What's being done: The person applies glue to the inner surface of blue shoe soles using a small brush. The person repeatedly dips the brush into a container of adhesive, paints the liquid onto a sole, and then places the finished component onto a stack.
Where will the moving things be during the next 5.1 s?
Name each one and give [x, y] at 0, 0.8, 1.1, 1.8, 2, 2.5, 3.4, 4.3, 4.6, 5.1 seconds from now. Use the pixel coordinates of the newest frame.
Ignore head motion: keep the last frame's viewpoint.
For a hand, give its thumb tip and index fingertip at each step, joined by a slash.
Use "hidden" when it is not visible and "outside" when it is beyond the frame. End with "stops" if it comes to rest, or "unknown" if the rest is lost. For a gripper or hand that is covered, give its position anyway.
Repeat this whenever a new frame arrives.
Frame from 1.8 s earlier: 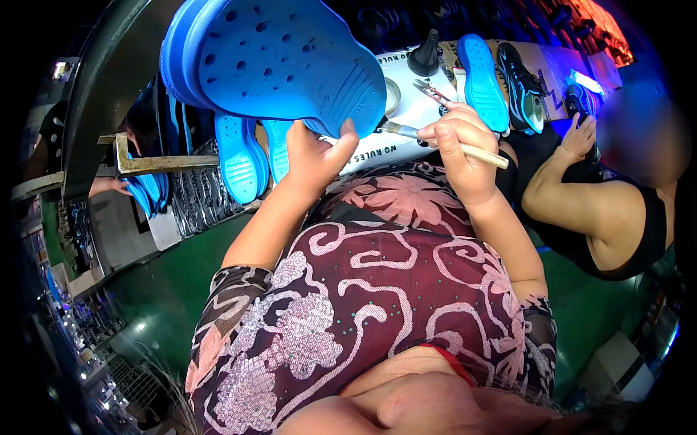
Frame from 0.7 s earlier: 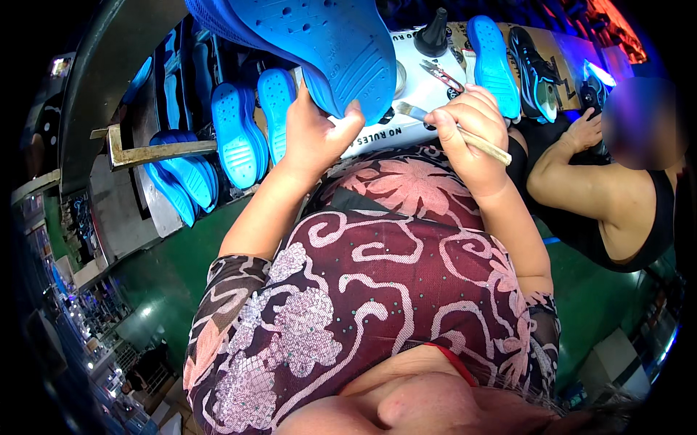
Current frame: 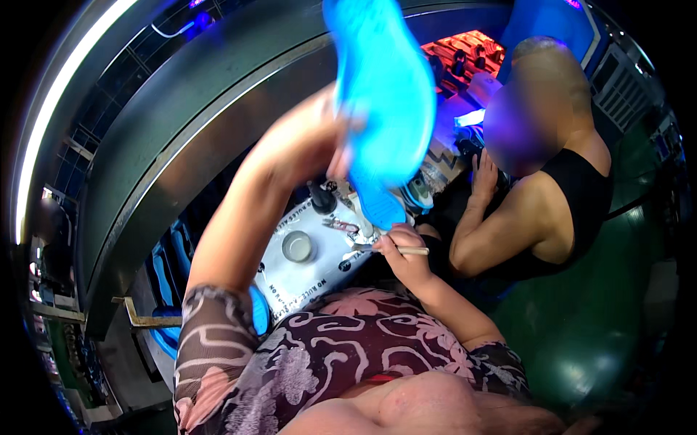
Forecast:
small glue brush with wooden handle: [392, 249] [356, 252] [330, 242] [303, 240] [305, 244] [300, 285] [295, 292] [318, 284] [339, 264] [361, 266]
blue shoe sole: [259, 309] [259, 309] [193, 320] [189, 312] [185, 308] [215, 261] [212, 270] [255, 272] [169, 253] outside
left hand: [363, 120]/[376, 99] [199, 331]/[190, 328] [217, 341]/[207, 338] [211, 332]/[213, 324] [229, 325]/[220, 315] [257, 290]/[249, 277] [259, 295]/[250, 286] [260, 292]/[252, 279] [227, 296]/[214, 271] [305, 4]/[332, 15]
right hand: [381, 239]/[381, 248] [348, 241]/[344, 253] [320, 230]/[319, 239] [290, 239]/[294, 240] [293, 239]/[297, 243] [290, 279]/[293, 282] [282, 290]/[290, 288] [288, 281]/[297, 286] [328, 251]/[327, 264] [355, 252]/[350, 263]

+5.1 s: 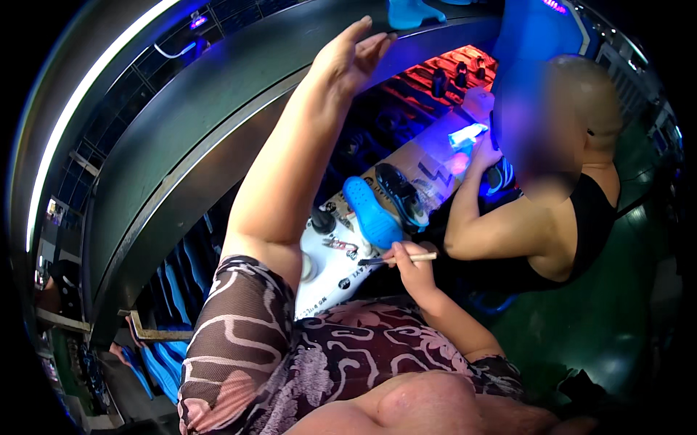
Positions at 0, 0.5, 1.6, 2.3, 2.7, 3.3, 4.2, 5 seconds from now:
small glue brush with wooden handle: [399, 259] [379, 263] [348, 255] [311, 251] [318, 247] [299, 292] [301, 297] [306, 300]
blue shoe sole: [249, 294] [249, 294] [228, 302] [237, 303] [201, 285] [196, 281] [197, 292] [196, 307]
left hand: [366, 22]/[384, 35] [258, 285]/[255, 264] [245, 330]/[250, 323] [254, 329]/[262, 324] [253, 310]/[242, 298] [260, 298]/[247, 285] [262, 304]/[251, 293] [261, 303]/[254, 287]
right hand: [394, 246]/[387, 257] [374, 249]/[366, 261] [330, 248]/[329, 261] [298, 250]/[305, 251] [310, 237]/[311, 246] [290, 286]/[296, 290] [288, 298]/[296, 296] [291, 296]/[301, 297]

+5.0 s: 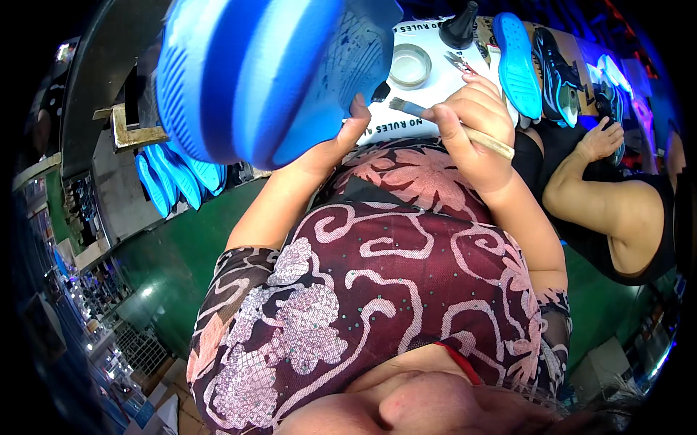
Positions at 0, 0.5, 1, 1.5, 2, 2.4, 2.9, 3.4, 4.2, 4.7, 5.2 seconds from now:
small glue brush with wooden handle: [451, 126] [501, 125] [525, 137] [511, 136] [462, 106] [453, 113] [439, 93] [402, 120] [399, 130] [401, 132] [407, 139]
blue shoe sole: [278, 76] [226, 115] [527, 25] hidden hidden hidden hidden hidden hidden hidden hidden
blue shoe sole: [256, 111] [256, 111] [256, 111] [256, 111] [256, 111] [209, 118] [192, 89] [248, 46] [256, 54] [243, 57] [235, 63]
left hand: [361, 100]/[359, 73] [343, 91]/[331, 50] [484, 129]/[483, 37] unknown
right hand: [433, 110]/[441, 117] [503, 102]/[488, 112] [518, 112]/[500, 121] [516, 117]/[496, 121] [461, 87]/[444, 98] [451, 95]/[437, 104] [442, 67]/[424, 88] [389, 103]/[391, 115] [382, 118]/[389, 122] [380, 116]/[392, 125] [384, 122]/[402, 130]

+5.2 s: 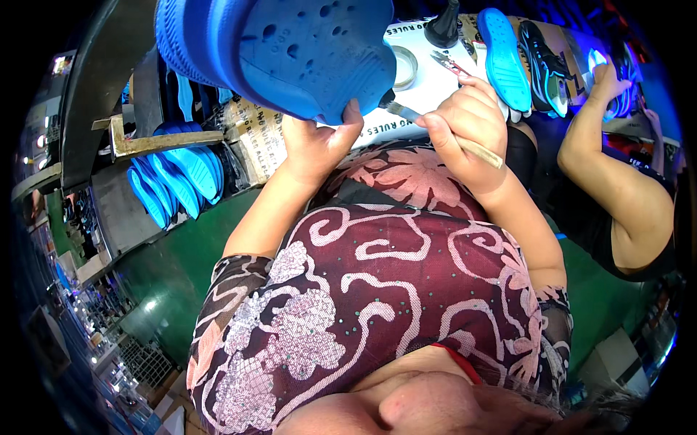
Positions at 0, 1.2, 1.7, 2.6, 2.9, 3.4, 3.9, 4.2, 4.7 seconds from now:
small glue brush with wooden handle: [444, 133] [504, 130] [503, 130] [219, 89] [182, 148] [206, 143] [252, 141] [281, 109] [445, 77]
blue shoe sole: [289, 54] [409, 18] hidden hidden hidden hidden hidden hidden hidden
blue shoe sole: [198, 169] [198, 169] [198, 169] [198, 169] [198, 169] [198, 147] [241, 157] [260, 116] [253, 100]
blue shoe sole: [175, 184] [175, 184] [175, 184] [175, 184] [163, 170] [168, 185] [219, 205] [213, 167] [166, 117]
left hand: [352, 104]/[341, 80] [397, 97]/[402, 24] unknown
right hand: [425, 117]/[438, 124] [507, 108]/[488, 121] [510, 111]/[490, 121] [215, 95]/[203, 93] [182, 161]/[177, 140] [192, 166]/[212, 137] [250, 161]/[251, 133] [273, 130]/[290, 108] [451, 19]/[417, 30]

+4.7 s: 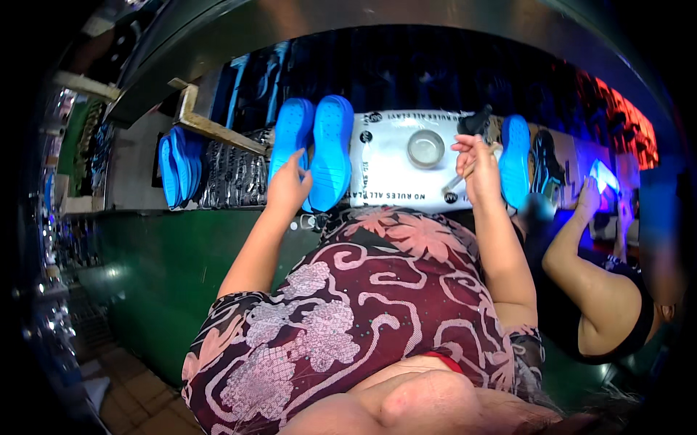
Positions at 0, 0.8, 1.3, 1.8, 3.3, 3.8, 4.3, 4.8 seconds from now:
small glue brush with wooden handle: [463, 174] [456, 156] [456, 154] [472, 160] [457, 189] [452, 193] [463, 200] [466, 194]
blue shoe sole: [331, 150] [332, 156] [341, 153] [329, 102] [363, 122] [358, 131] [372, 159] [348, 136]
blue shoe sole: [291, 139] [319, 131] [319, 131] [319, 131] [319, 131] [319, 131] [319, 131] hidden
left hand: [305, 175]/[297, 156] [313, 180]/[324, 171] [327, 183]/[336, 175] [363, 159]/[355, 144] [394, 163]/[397, 150] [391, 162]/[393, 153] [389, 161]/[391, 146] [387, 160]/[389, 140]
right hand: [476, 137]/[454, 140] [449, 149]/[447, 151] [448, 150]/[447, 150] [478, 151]/[464, 152] [444, 179]/[448, 180] [437, 182]/[442, 185] [437, 177]/[443, 182] [457, 179]/[457, 184]

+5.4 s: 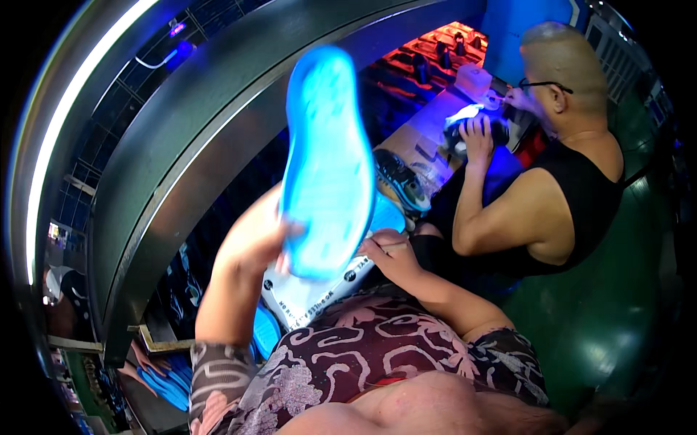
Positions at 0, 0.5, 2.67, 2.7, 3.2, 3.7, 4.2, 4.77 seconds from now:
small glue brush with wooden handle: [364, 257] [375, 247] [326, 287] [325, 287] [326, 286] [327, 289] [323, 293] [362, 261]
blue shoe sole: hidden hidden [233, 265] [233, 266] [231, 270] [229, 275] [227, 278] [214, 261]
left hand: [303, 203]/[316, 184] [290, 159]/[306, 141] [274, 301]/[248, 284] [273, 302]/[247, 284] [272, 304]/[245, 288] [275, 304]/[256, 296] [275, 305]/[259, 295] [232, 311]/[226, 271]
right hand: [364, 243]/[365, 251] [368, 239]/[364, 249] [312, 284]/[317, 286] [311, 285]/[317, 286] [312, 283]/[319, 284] [313, 293]/[320, 289] [308, 293]/[316, 291] [353, 248]/[349, 264]

